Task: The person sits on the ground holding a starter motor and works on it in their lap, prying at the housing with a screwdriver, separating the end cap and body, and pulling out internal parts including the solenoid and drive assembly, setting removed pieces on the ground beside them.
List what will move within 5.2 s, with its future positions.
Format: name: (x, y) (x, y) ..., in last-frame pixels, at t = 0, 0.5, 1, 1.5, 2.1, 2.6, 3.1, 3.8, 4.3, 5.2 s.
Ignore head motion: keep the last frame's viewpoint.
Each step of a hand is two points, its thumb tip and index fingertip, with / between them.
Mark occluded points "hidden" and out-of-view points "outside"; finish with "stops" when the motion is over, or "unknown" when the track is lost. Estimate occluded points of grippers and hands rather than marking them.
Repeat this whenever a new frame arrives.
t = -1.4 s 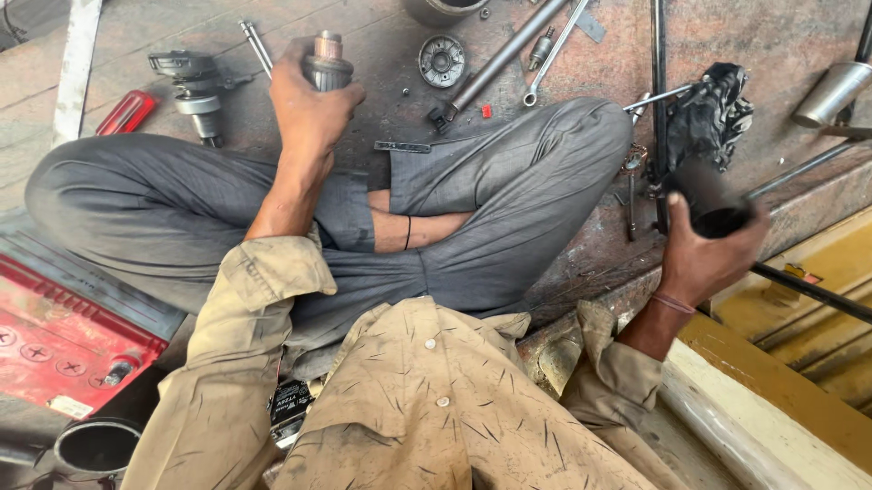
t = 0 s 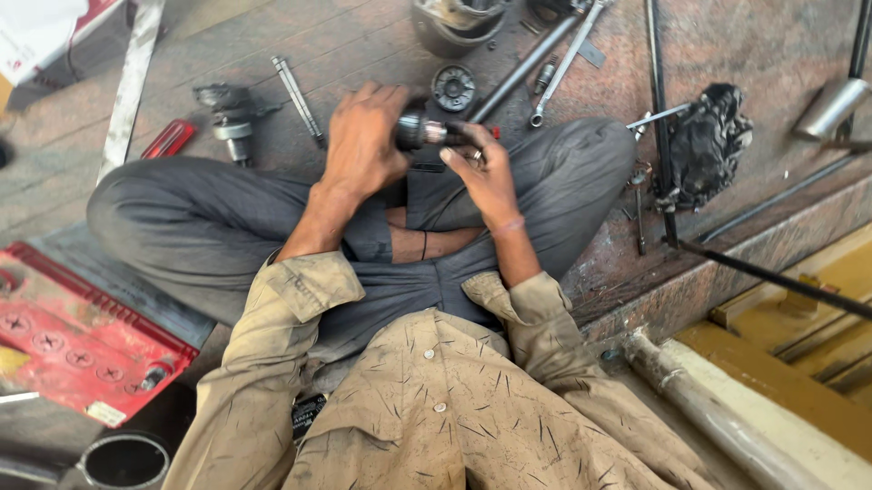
starter motor armature with copper commutator: (413, 131) (359, 89) (365, 86) (376, 89) (383, 91) (388, 95) (390, 96) (426, 137) (434, 151) (442, 170)
small strip of sandpaper: hidden hidden hidden hidden (474, 105) (479, 113) (483, 125) (454, 126) (461, 149) (467, 161)
left hand: (397, 149)/(417, 98) (379, 118)/(370, 61) (392, 108)/(372, 69) (402, 114)/(389, 74) (407, 116)/(392, 77) (410, 120)/(394, 79) (411, 123)/(396, 80) (434, 159)/(427, 115) (451, 183)/(442, 98) (456, 203)/(456, 130)
right hand: (441, 153)/(449, 121) (480, 114)/(486, 94) (476, 115)/(485, 84) (477, 120)/(480, 99) (488, 105)/(493, 93) (495, 123)/(502, 121) (490, 124)/(501, 125) (456, 140)/(455, 125) (454, 159)/(458, 135) (463, 168)/(466, 146)

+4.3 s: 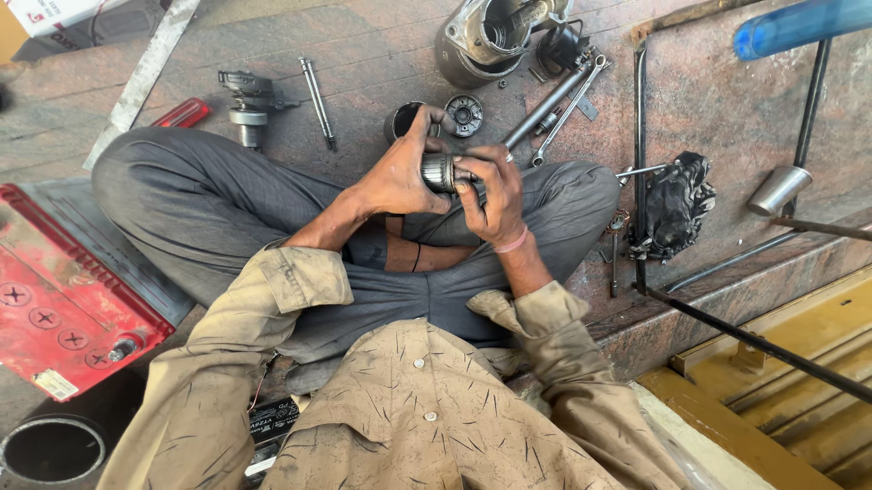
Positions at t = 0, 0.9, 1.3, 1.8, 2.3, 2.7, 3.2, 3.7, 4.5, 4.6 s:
starter motor armature with copper commutator: (436, 171) (441, 190) (442, 195) (441, 194) (429, 221) (433, 196) (427, 200) (417, 184) (430, 203) (428, 206)
small strip of sandpaper: (462, 173) (467, 184) (467, 191) hidden hidden hidden hidden hidden hidden hidden
left hand: (446, 204)/(450, 124) (449, 223)/(459, 156) (447, 232)/(464, 159) (428, 204)/(452, 148) (418, 250)/(464, 205) (420, 213)/(429, 158) (425, 235)/(444, 178) (417, 215)/(436, 166) (416, 223)/(427, 162) (426, 229)/(432, 170)
right hand: (454, 181)/(461, 159) (462, 189)/(468, 170) (463, 198)/(469, 179) (466, 174)/(465, 169) (447, 231)/(459, 218) (443, 186)/(446, 189) (446, 193)/(457, 194) (437, 169)/(447, 174) (456, 183)/(445, 193) (457, 184)/(463, 173)

